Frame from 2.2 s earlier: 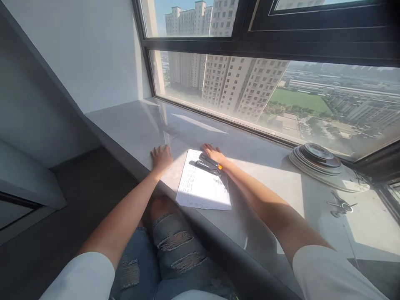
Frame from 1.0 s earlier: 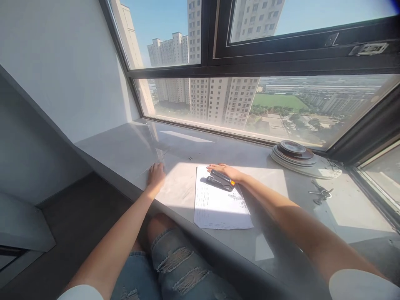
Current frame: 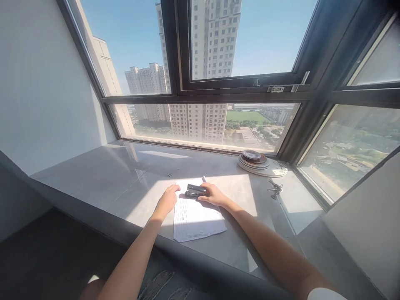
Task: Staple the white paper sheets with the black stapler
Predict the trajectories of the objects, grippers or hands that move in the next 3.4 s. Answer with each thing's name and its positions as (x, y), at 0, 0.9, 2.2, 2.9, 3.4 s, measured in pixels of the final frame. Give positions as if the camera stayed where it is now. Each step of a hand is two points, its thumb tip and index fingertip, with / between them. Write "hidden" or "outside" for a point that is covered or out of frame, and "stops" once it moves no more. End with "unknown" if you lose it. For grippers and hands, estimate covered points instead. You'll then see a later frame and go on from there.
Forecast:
left hand: (172, 195)/(181, 191) (169, 195)/(177, 187) (180, 188)/(185, 188) (181, 189)/(180, 188) (192, 197)/(186, 196)
right hand: (197, 198)/(199, 193) (204, 182)/(202, 188) (198, 198)/(189, 197) (203, 189)/(196, 186) (195, 194)/(195, 187)

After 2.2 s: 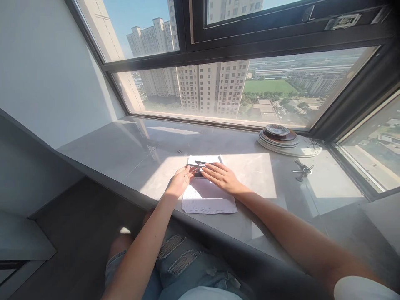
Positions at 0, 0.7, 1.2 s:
black stapler: (202, 169) (208, 163) (208, 168)
left hand: (191, 165)/(195, 165) (192, 166)/(191, 165) (204, 175)/(197, 173)
right hand: (210, 176)/(200, 175) (216, 167)/(208, 164) (207, 172)/(207, 165)

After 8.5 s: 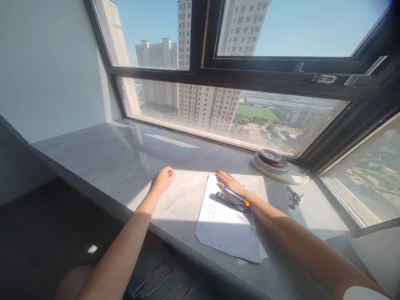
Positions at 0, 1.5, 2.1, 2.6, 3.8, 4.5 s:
black stapler: (234, 198) (234, 198) (234, 198) (234, 198) (233, 190) (224, 195)
white paper sheets: (227, 219) (227, 219) (227, 219) (227, 219) (194, 194) (193, 191)
left hand: (173, 174)/(172, 176) (174, 173)/(173, 176) (176, 174)/(175, 177) (180, 186)/(184, 181) (181, 195)/(182, 187) (212, 217)/(215, 204)
right hand: (216, 183)/(213, 175) (200, 181)/(196, 173) (198, 175)/(195, 170) (204, 173)/(202, 174) (241, 199)/(236, 189) (230, 192)/(225, 192)

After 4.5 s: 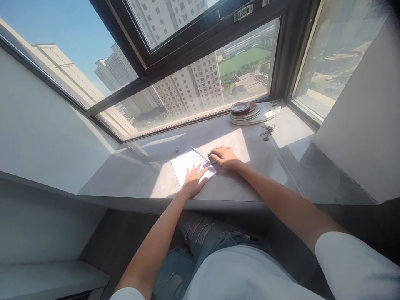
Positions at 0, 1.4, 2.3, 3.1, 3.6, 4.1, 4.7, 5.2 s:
black stapler: (215, 158) (212, 159) (214, 157) (215, 157) (215, 157) (213, 156) (217, 144) (202, 163)
white paper sheets: (191, 167) (193, 167) (193, 165) (192, 164) (192, 165) (192, 164) (198, 166) (198, 171)
left hand: (207, 177)/(207, 168) (210, 178)/(215, 170) (209, 178)/(213, 171) (208, 179)/(212, 172) (209, 179)/(212, 174) (209, 179)/(213, 172) (213, 181)/(220, 172) (184, 169)/(188, 170)
right hand: (211, 154)/(211, 156) (209, 155)/(210, 159) (204, 158)/(208, 159) (202, 162)/(206, 160) (203, 162)/(205, 160) (204, 162)/(205, 158) (217, 147)/(219, 146) (203, 167)/(203, 162)

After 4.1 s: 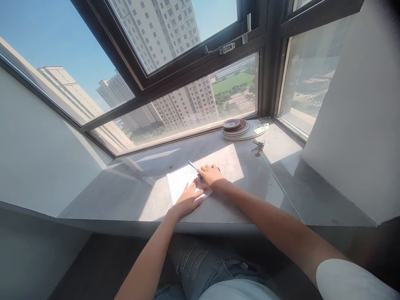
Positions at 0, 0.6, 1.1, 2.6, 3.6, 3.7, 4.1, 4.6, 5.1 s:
black stapler: (207, 174) (211, 161) (196, 181) (192, 185) (188, 180) (193, 178) (198, 176) (193, 182) (191, 184)
white paper sheets: (185, 182) (192, 184) (194, 189) stops
left hand: (203, 199)/(208, 191) (207, 201)/(214, 191) (177, 188)/(181, 188) (171, 186)/(178, 185) (179, 187)/(179, 185) (181, 188)/(183, 187) (188, 193)/(191, 195) (185, 203)/(188, 203) (189, 197)/(185, 196)
right hand: (198, 180)/(199, 175) (211, 164)/(213, 163) (197, 185)/(197, 180) (197, 187)/(190, 184) (196, 183)/(187, 182) (199, 180)/(192, 175) (200, 180)/(196, 174) (196, 186)/(191, 180) (188, 203)/(183, 197)

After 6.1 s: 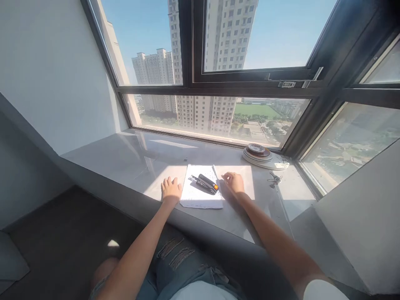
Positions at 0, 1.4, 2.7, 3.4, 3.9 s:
small strip of staples: (185, 160) hidden (199, 195) (190, 197) hidden
small strip of staples: (222, 177) (223, 164) stops
left hand: (178, 184)/(176, 179) (178, 185)/(176, 180) (202, 195)/(198, 196) (191, 198)/(190, 199) (186, 191)/(190, 192)
right hand: (223, 175)/(223, 180) (189, 165)/(188, 166) (199, 194)/(200, 196) (194, 203)/(194, 201) (203, 219)/(195, 202)

